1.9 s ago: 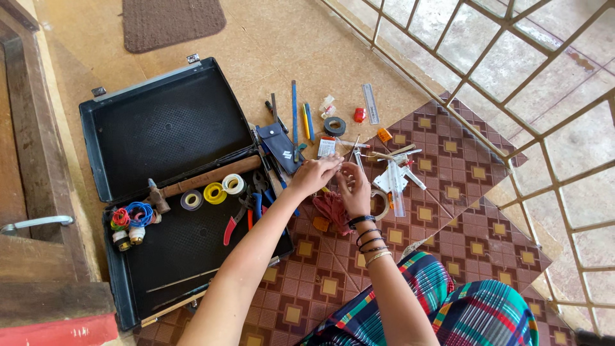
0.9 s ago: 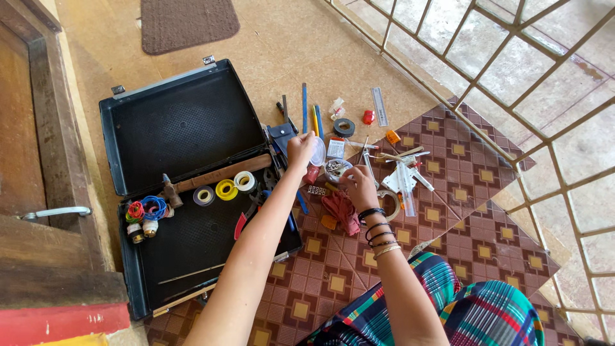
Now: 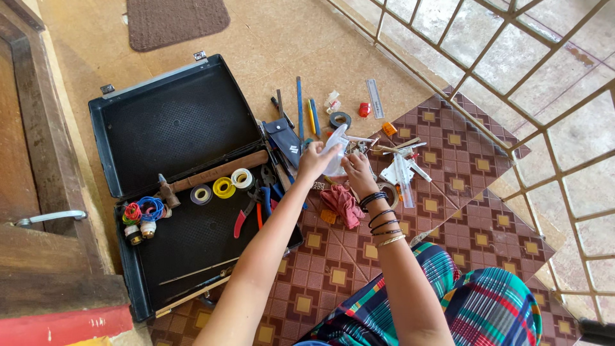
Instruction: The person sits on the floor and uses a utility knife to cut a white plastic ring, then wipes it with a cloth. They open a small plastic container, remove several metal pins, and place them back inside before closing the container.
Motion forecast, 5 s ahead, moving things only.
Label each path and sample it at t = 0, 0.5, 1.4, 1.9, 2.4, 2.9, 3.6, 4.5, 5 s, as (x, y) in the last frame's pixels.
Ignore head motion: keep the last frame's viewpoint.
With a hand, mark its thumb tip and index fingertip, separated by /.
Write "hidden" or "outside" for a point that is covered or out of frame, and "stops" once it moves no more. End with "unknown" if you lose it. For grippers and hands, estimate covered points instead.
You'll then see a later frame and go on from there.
small clear plastic container with hinged lid: (334, 156) (304, 155) (321, 153) (325, 147) (315, 153) (323, 158) (318, 174) (300, 188) (306, 171)
red cloth rag: (341, 204) (337, 205) (315, 172) (317, 168) (313, 176) (313, 166) (321, 138) (316, 150) (317, 170)
left hand: (338, 147)/(320, 146) (289, 147)/(306, 147) (306, 139)/(324, 148) (307, 140)/(319, 146) (303, 136)/(319, 141) (302, 138)/(324, 151) (310, 150)/(324, 158) (307, 165)/(316, 161) (290, 151)/(299, 139)
right hand: (343, 158)/(340, 164) (325, 201)/(338, 179) (327, 185)/(311, 177) (320, 174)/(316, 158) (318, 177)/(307, 168) (324, 183)/(309, 169) (328, 154)/(315, 137) (326, 166)/(307, 152) (319, 178)/(313, 171)

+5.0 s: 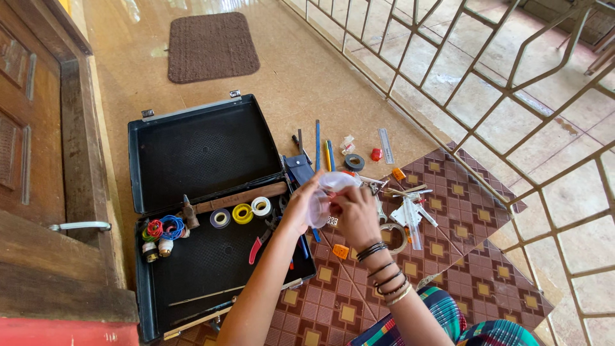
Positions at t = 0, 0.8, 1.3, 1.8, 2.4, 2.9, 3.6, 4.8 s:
small clear plastic container with hinged lid: (326, 200) (328, 200) (324, 181) (336, 181) (332, 184) (324, 179) (335, 185) (344, 189)
red cloth rag: (337, 200) (343, 204) (342, 183) (347, 188) (368, 194) (331, 199) (341, 198) (341, 213)
left hand: (313, 180)/(321, 170) (330, 181)/(331, 175) (327, 181)/(334, 168) (334, 181)/(337, 159) (315, 177)/(316, 162) (310, 174)/(311, 158) (314, 175)/(322, 167) (332, 174)/(332, 170)
right hand: (338, 208)/(333, 201) (339, 206)/(337, 191) (349, 185)/(345, 173) (345, 199)/(338, 180) (367, 195)/(361, 188) (348, 198)/(333, 179) (341, 218)/(324, 204) (342, 211)/(341, 205)

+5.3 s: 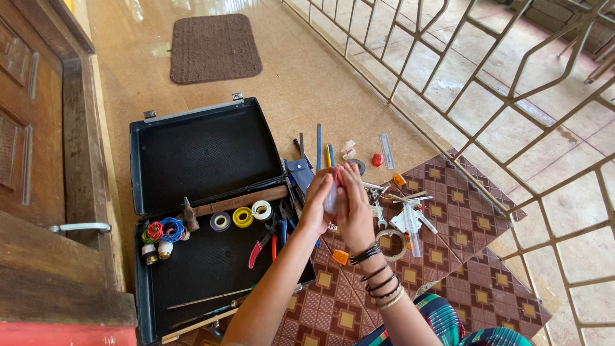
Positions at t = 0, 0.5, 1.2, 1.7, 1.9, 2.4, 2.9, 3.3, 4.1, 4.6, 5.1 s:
small clear plastic container with hinged lid: (332, 194) (330, 182) (332, 193) (333, 192) (333, 188) (332, 199) (328, 191) (333, 192) (328, 204) (328, 216) (324, 222)
red cloth rag: (340, 180) (333, 187) (347, 193) (344, 190) (353, 201) (342, 191) (350, 191) (356, 191) (362, 204) (369, 244) (369, 244)
left hand: (329, 178)/(339, 171) (309, 169)/(333, 168) (322, 173)/(338, 170) (325, 169)/(341, 170) (320, 171)/(335, 169) (326, 174)/(341, 178) (313, 171)/(339, 177) (310, 169)/(341, 176) (320, 190)/(333, 193) (322, 202)/(322, 203) (319, 208)/(314, 210)
right hand: (342, 192)/(341, 171) (330, 208)/(319, 187) (355, 202)/(345, 181) (353, 200)/(344, 179) (345, 216)/(332, 196) (344, 202)/(337, 180) (339, 209)/(329, 186) (360, 196)/(356, 183) (367, 189)/(370, 181) (371, 214)/(374, 218) (342, 233)/(351, 231)

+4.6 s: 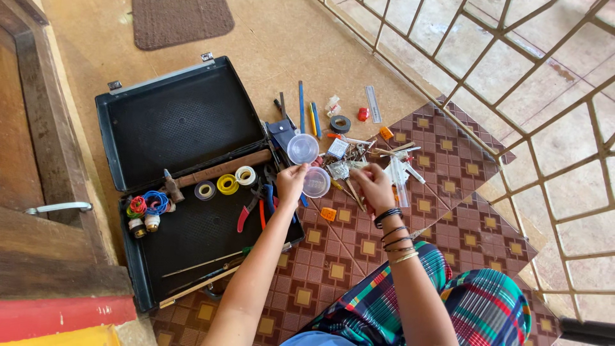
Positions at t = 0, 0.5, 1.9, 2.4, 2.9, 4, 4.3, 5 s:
small white card of metal fasteners: hidden (328, 193) (308, 173) hidden hidden hidden hidden hidden
small clear bag of pins: (338, 170) (338, 170) hidden (337, 167) (317, 182) hidden hidden hidden
small clear plastic packet: (357, 167) (357, 167) (357, 167) (357, 167) (357, 167) (353, 167) (355, 166) (326, 174)
left hand: (306, 164)/(307, 166) (303, 171)/(299, 173) (304, 174)/(302, 171) (306, 174)/(303, 172) (300, 182)/(299, 177) (325, 166)/(326, 169) (333, 168)/(329, 169) (326, 174)/(325, 174)
right hand: (355, 171)/(359, 175) (328, 193)/(337, 190) (314, 178)/(312, 169) (339, 172)/(344, 160) (321, 184)/(322, 167) (346, 166)/(347, 159) (354, 163)/(354, 155) (341, 164)/(339, 165)

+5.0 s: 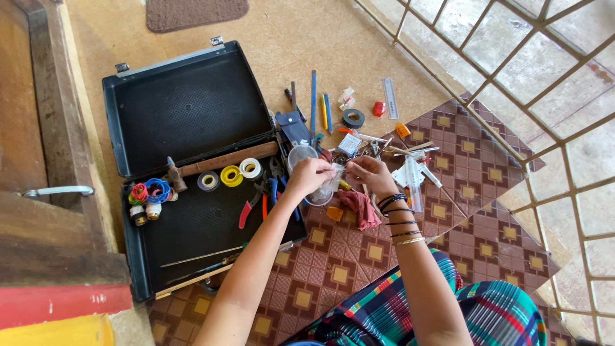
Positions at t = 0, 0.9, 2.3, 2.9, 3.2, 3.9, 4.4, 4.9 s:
bunch of metal pins and screws: (344, 161) (340, 165) (315, 179) (317, 185) (325, 189) stops
left hand: (333, 175)/(333, 175) (322, 179)/(321, 178) (328, 208)/(312, 156) (330, 208)/(315, 160) (322, 202)/(318, 168) (321, 197)/(323, 171) (319, 200)/(320, 175) (334, 174)/(330, 169)
right hand: (351, 165)/(348, 166) (347, 175)/(345, 157) (322, 187)/(317, 178) (323, 182)/(320, 173) (338, 167)/(334, 161) (342, 192)/(342, 187) (332, 170)/(334, 166) (358, 167)/(364, 170)

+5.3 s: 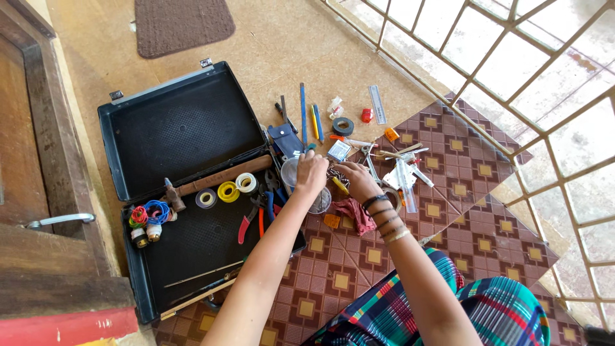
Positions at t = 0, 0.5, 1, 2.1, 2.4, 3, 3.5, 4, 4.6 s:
left hand: (320, 168)/(322, 168) (323, 181)/(314, 173) (326, 164)/(327, 170) (312, 186)/(312, 184) (316, 192)/(318, 181) (319, 192)/(325, 176) (309, 189)/(304, 187) (312, 200)/(314, 194) (311, 187)/(309, 184)
right hand: (353, 179)/(335, 165) (345, 181)/(326, 171) (340, 178)/(334, 174) (318, 191)/(313, 185) (328, 182)/(326, 177) (343, 187)/(332, 176) (335, 190)/(329, 184) (338, 179)/(335, 176) (327, 178)/(326, 174)

